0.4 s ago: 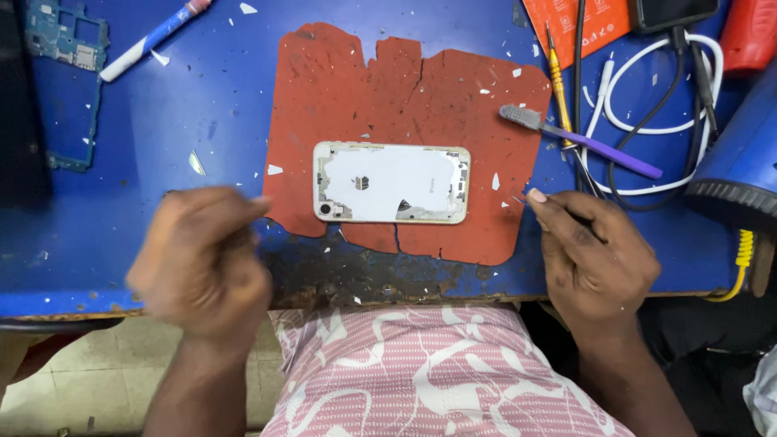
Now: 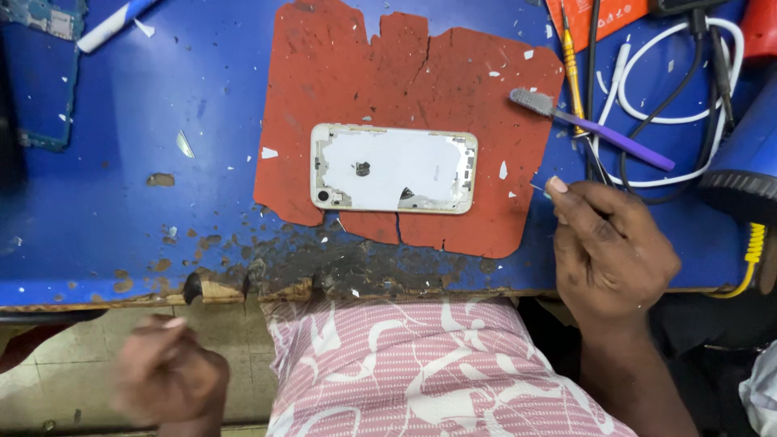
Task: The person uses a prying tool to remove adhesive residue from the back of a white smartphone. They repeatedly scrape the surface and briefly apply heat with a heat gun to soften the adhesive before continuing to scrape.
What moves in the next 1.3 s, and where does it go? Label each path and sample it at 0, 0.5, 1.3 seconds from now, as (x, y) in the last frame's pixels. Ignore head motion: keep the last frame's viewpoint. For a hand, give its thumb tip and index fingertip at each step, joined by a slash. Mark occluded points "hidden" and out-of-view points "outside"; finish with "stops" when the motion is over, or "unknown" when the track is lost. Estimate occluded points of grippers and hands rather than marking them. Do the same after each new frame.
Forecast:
teal-handled prying knife: (549, 194) (552, 200) (525, 186)
left hand: (165, 324)/(177, 318) (261, 265)/(284, 257) (297, 250)/(298, 235)
right hand: (568, 207)/(556, 180) (560, 196)/(560, 182) (511, 184)/(510, 150)

